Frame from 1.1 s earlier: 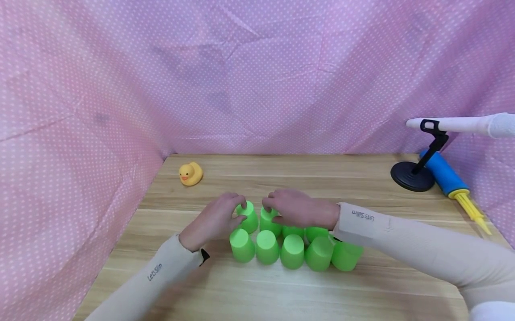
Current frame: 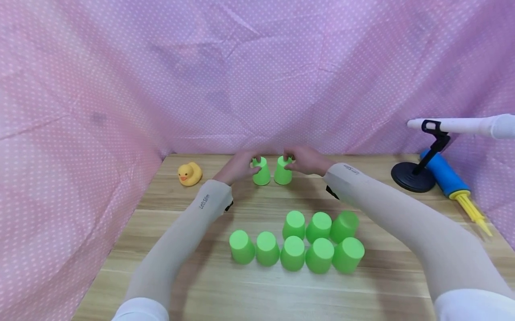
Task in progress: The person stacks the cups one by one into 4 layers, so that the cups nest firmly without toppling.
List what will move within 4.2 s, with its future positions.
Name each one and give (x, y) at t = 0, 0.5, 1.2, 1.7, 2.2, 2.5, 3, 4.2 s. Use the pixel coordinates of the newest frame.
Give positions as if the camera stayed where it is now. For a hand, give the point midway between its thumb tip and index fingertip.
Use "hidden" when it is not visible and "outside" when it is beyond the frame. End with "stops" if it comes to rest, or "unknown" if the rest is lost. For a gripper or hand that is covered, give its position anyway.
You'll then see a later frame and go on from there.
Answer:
green plastic cup: (295, 225) (295, 225) (295, 225) (295, 225) (295, 225) (295, 225) (295, 225) (301, 188)
green plastic cup: (319, 226) (319, 226) (319, 226) (319, 226) (319, 226) (319, 226) (319, 226) (326, 185)
left hand: (259, 166) (259, 165) (254, 159) (264, 167) (283, 192) (289, 210) (293, 225) (296, 185)
right hand: (284, 166) (279, 166) (285, 161) (301, 163) (315, 197) (320, 218) (324, 229) (331, 184)

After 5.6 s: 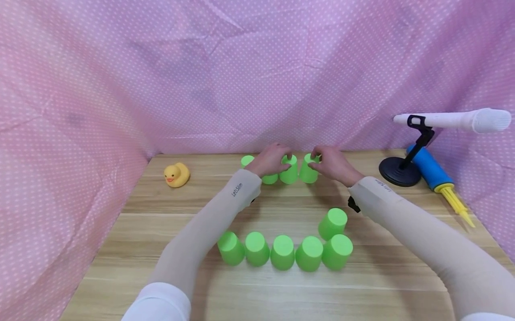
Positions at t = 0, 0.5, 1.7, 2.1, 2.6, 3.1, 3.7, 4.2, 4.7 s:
left hand: (290, 163) (287, 161) (228, 229) (227, 247) (225, 250) (223, 252) stops
right hand: (311, 162) (309, 162) (309, 226) (289, 252) (271, 255) (265, 257) (259, 260) (254, 257) (253, 253)

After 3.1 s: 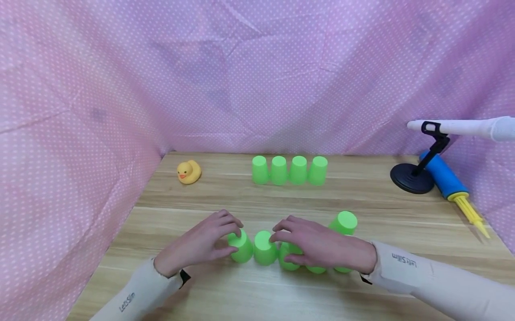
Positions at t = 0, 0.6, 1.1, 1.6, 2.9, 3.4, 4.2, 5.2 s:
green plastic cup: (241, 245) (240, 246) (240, 245) (240, 245) (260, 156) (272, 148) stops
green plastic cup: (265, 248) (265, 248) (265, 249) (264, 248) (310, 146) (313, 149) stops
left hand: (236, 248) (235, 249) (235, 248) (233, 248) (254, 152) (270, 141) (272, 142) (267, 144)
right hand: (276, 255) (270, 257) (265, 254) (265, 250) (318, 141) (315, 143) (312, 142) (328, 150)

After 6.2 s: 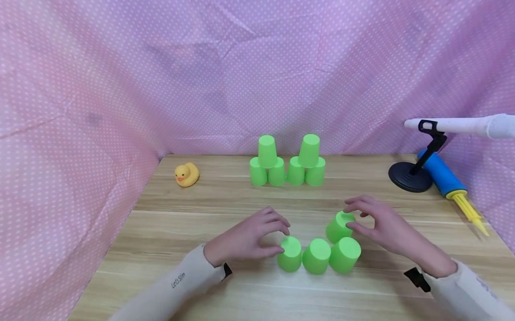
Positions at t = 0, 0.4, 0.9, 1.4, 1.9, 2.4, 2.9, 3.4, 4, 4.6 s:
green plastic cup: (340, 226) (340, 226) (340, 227) (340, 227) (339, 226) (337, 215) (337, 176) (332, 137) (321, 130) (310, 122)
green plastic cup: (290, 254) (290, 254) (290, 254) (289, 254) (285, 249) (278, 211) (282, 164) (290, 146) stops
left hand: (284, 247) (287, 259) (287, 259) (286, 258) (282, 252) (274, 212) (280, 158) (289, 141) (289, 143) (286, 135)
right hand: (347, 222) (345, 225) (346, 227) (347, 228) (345, 227) (344, 213) (348, 170) (341, 130) (328, 121) (313, 112)

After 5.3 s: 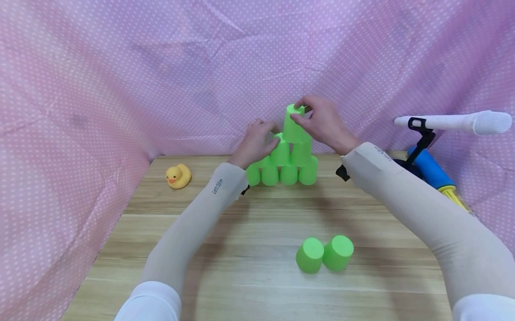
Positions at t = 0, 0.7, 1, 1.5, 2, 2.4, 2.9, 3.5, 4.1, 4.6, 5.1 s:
green plastic cup: (310, 255) (310, 255) (310, 255) (310, 255) (310, 255) (311, 257) (312, 258) (289, 241) (252, 159) (257, 123) (265, 122)
green plastic cup: (338, 253) (338, 253) (338, 253) (338, 253) (338, 253) (338, 255) (338, 255) (330, 248) (317, 178) (311, 93) (292, 82)
left hand: (279, 135) (271, 134) (267, 149) (285, 209) (305, 261) (309, 260) (310, 262) (288, 241) (247, 153) (254, 112) (263, 108)
right hand: (293, 111) (304, 115) (316, 134) (322, 208) (343, 259) (345, 260) (345, 260) (339, 251) (327, 176) (318, 80) (292, 65)

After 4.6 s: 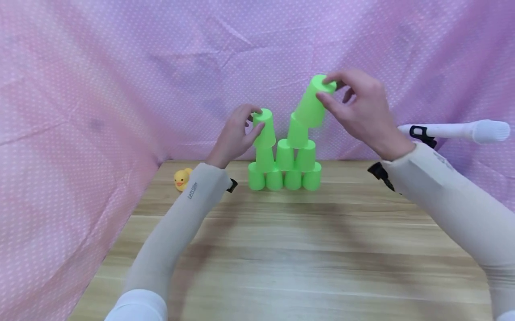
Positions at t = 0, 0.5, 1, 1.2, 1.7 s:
green plastic cup: (264, 128) (271, 127) (274, 131) stops
green plastic cup: (315, 101) (297, 91) (289, 100) (287, 100) (284, 99)
left hand: (261, 118) (270, 115) stops
right hand: (321, 89) (297, 75) (285, 85) (283, 84) (281, 83)

